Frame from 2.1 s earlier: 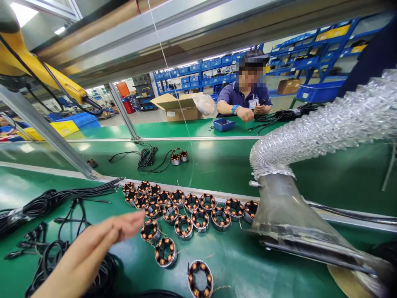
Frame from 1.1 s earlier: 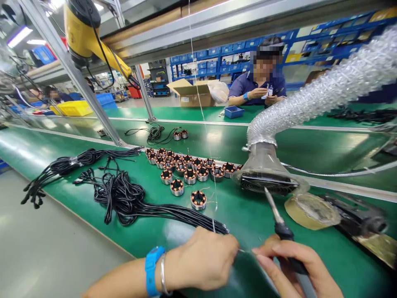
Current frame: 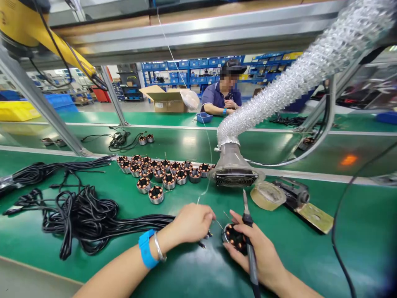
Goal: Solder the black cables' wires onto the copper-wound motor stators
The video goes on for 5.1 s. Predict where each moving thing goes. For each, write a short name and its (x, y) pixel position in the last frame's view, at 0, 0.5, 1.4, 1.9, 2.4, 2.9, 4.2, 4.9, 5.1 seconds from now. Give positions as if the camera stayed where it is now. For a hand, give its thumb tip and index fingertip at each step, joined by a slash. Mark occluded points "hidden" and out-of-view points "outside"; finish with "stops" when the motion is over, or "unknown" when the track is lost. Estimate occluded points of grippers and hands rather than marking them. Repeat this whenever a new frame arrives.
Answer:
soldering iron: (249, 240) (257, 246) (257, 240) (261, 238) (265, 235) (269, 232) (259, 220) (259, 235) (260, 235)
copper-wound motor stator: (235, 238) (237, 239) (241, 241) (242, 240) (243, 238) (245, 237) (245, 238) (247, 232) (247, 233)
black cable: hidden hidden hidden hidden hidden (211, 226) (230, 231) (227, 223) (229, 224)
thin silver solder wire: (207, 137) (197, 153) (205, 154) (196, 139) (168, 130) (192, 135) (208, 146) (188, 152) (199, 146)
left hand: (209, 214)/(216, 219) (224, 220)/(220, 231) (230, 251)/(227, 254) (199, 258)/(195, 255) (151, 231)/(150, 234) (177, 229)/(178, 236) (228, 232)/(228, 236) (229, 218)/(227, 235) (232, 221)/(226, 234)
right hand: (231, 241)/(233, 228) (239, 250)/(240, 232) (236, 247)/(238, 231) unknown

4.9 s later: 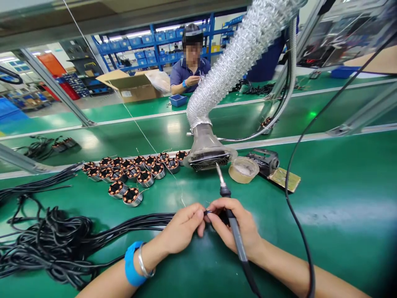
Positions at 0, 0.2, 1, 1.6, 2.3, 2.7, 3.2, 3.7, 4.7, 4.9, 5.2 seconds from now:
soldering iron: (233, 219) (234, 220) (223, 228) (232, 221) (218, 219) (223, 214) (268, 218) (266, 218) (262, 239) (264, 236) (263, 235)
black cable: (203, 214) (205, 215) (198, 216) (195, 216) (189, 204) stops
thin silver solder wire: (152, 149) (162, 139) (165, 140) (156, 146) (156, 138) stops
left hand: (205, 209)/(205, 225) (207, 211)/(205, 224) (203, 216)/(201, 225) (206, 214)/(202, 223) (195, 203)/(193, 209) (195, 204)/(194, 211) (197, 203)/(197, 210) stops
right hand: (212, 215)/(214, 207) (212, 216)/(215, 206) (213, 218)/(204, 218) (216, 213)/(208, 209) (210, 210)/(199, 206) (216, 210)/(202, 203) (243, 209)/(237, 204) (241, 209)/(236, 205) (237, 225)/(230, 215) stops

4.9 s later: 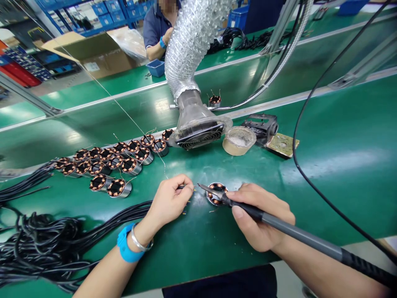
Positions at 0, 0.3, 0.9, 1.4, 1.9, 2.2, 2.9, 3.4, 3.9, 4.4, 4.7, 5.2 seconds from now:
soldering iron: (267, 218) (265, 217) (265, 211) (225, 205) (223, 199) (221, 202) (274, 200) (270, 208) (276, 229) (279, 224) (280, 224) (223, 214)
black cable: (182, 186) (182, 186) (183, 188) (183, 200) (193, 200) (191, 195) (191, 196) (191, 196) (192, 196) (192, 196) (192, 197) (188, 202)
left hand: (190, 187)/(191, 194) (189, 187)/(190, 192) (191, 187)/(190, 195) (198, 196)/(195, 205) (198, 194)/(192, 201) (195, 191)/(189, 199) (193, 192)/(193, 202) (194, 193)/(194, 203) (194, 193)/(194, 203) (194, 192)/(194, 203) (194, 192)/(194, 203) (198, 198)/(193, 210)
right hand: (236, 205)/(228, 197) (236, 206)/(228, 197) (236, 200)/(226, 186) (207, 196)/(197, 199) (210, 194)/(197, 185) (211, 194)/(197, 190) (246, 195)/(237, 189) (242, 204)/(233, 197) (247, 219)/(235, 208) (250, 215)/(239, 205) (250, 212)/(242, 199) (208, 204)/(197, 204)

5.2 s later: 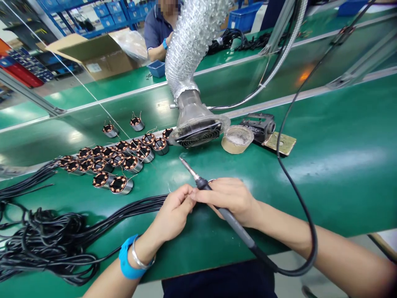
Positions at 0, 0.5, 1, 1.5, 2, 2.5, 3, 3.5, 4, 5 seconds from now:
soldering iron: (220, 207) (224, 204) (230, 209) (230, 199) (283, 208) (274, 202) (277, 226) (262, 206) (242, 206) (278, 219)
black cable: (187, 197) (194, 195) stops
left hand: (197, 193)/(193, 205) (198, 192)/(193, 205) (200, 190)/(191, 202) (199, 191)/(194, 202) (199, 189)/(197, 201) (199, 190)/(197, 202) stops
right hand: (207, 198)/(196, 198) (208, 199)/(198, 195) (214, 202)/(207, 197) (213, 197)/(205, 187) (254, 200)/(246, 191) (245, 198)/(239, 192) (250, 217)/(237, 206) (236, 195)/(230, 181) (223, 195)/(214, 187) (251, 212)/(237, 203)

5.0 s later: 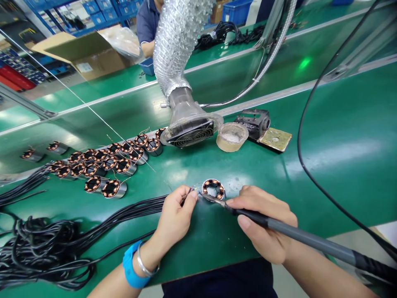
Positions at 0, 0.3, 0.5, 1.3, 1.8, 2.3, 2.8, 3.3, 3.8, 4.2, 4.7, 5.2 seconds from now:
soldering iron: (270, 223) (274, 223) (275, 223) (279, 221) (283, 222) (283, 221) (288, 214) (273, 167) (224, 202) (220, 201) (214, 201) (215, 202)
black cable: (187, 195) (187, 196) (187, 195) (187, 194) (185, 193) (185, 193) (186, 194) (187, 193) (186, 196) (187, 197) (183, 200) (189, 221)
left hand: (195, 191)/(194, 204) (196, 191)/(195, 204) (196, 192)/(194, 204) (196, 191)/(193, 204) (198, 190)/(194, 203) (198, 191)/(193, 203) (199, 191)/(192, 205) (197, 192)/(193, 205) (191, 195)/(190, 203) (192, 194)/(196, 202) (193, 197)/(200, 202) (190, 236)/(205, 215)
right hand: (243, 215)/(228, 207) (247, 215)/(233, 205) (247, 216)/(233, 205) (250, 213)/(237, 199) (253, 214)/(240, 199) (253, 213)/(241, 198) (258, 204)/(248, 190) (256, 158)/(253, 144) (211, 198)/(203, 198) (206, 196)/(198, 195) (203, 194)/(191, 191) (206, 197)/(194, 193)

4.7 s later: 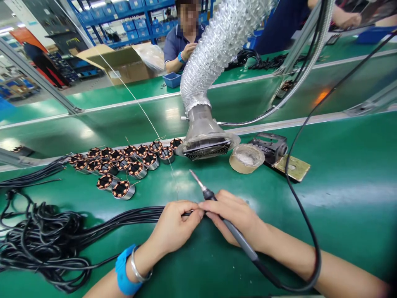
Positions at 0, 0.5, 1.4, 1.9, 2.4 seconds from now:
soldering iron: (225, 221) (226, 222) (265, 222) (246, 216) (247, 215)
copper-wound motor stator: (166, 155) (166, 155) (194, 187) (221, 208) (223, 209)
black cable: (189, 213) (194, 237) (197, 258) stops
thin silver solder wire: (152, 126) (152, 126) (154, 133) (143, 134) (143, 134)
left hand: (202, 212)/(208, 219) (195, 253)/(213, 234) (175, 172)/(179, 175) (210, 205)/(200, 215) (217, 213)/(205, 218)
right hand: (213, 211)/(202, 206) (216, 215)/(205, 209) (236, 217)/(239, 210) (222, 224)/(226, 203) (222, 224)/(227, 200)

